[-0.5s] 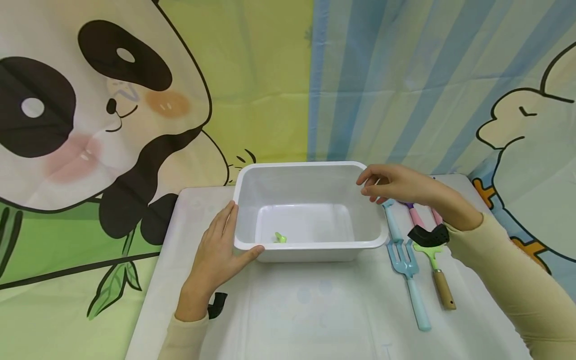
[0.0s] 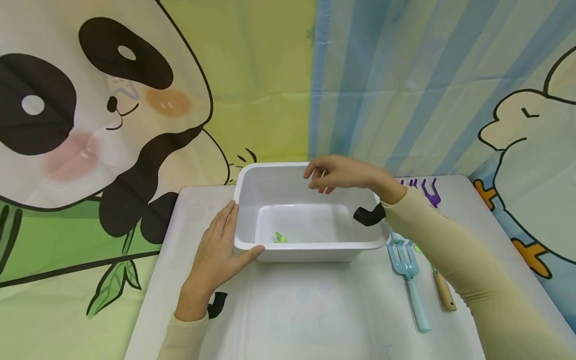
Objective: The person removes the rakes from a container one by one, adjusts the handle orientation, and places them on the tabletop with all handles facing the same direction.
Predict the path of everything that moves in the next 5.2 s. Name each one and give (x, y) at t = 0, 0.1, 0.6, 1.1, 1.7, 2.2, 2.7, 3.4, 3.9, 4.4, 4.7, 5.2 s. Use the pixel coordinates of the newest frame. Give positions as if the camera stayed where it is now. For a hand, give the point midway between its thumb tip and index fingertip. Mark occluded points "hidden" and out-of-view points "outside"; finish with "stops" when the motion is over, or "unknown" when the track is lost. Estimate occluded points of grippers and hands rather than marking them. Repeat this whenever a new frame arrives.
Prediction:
green hand rake with wooden handle: (281, 238) (281, 238) (281, 238) (281, 238) (281, 238) (281, 239) (282, 239) (281, 239) (290, 240) (294, 228) (302, 219) (320, 212)
right hand: (306, 183) (298, 185) (280, 201) (286, 223) (293, 249) (297, 251) (302, 252) (304, 252) (302, 245) (302, 233) (311, 224) (329, 216)

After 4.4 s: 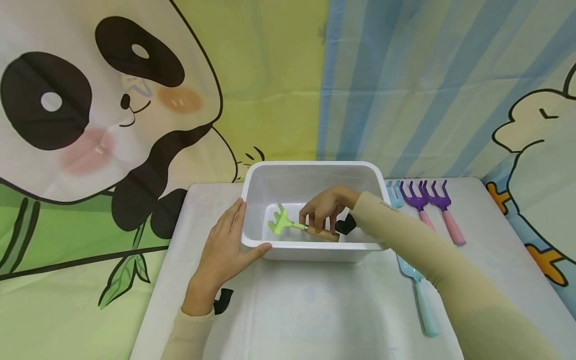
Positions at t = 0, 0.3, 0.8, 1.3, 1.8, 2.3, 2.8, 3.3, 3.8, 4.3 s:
green hand rake with wooden handle: (301, 227) (309, 218) (327, 211) (352, 206) (384, 204) (423, 215) (456, 231) (476, 258) (487, 275) (486, 280)
right hand: (309, 232) (318, 223) (336, 216) (361, 211) (390, 211) (431, 223) (463, 239) (480, 269) (491, 286) (492, 290)

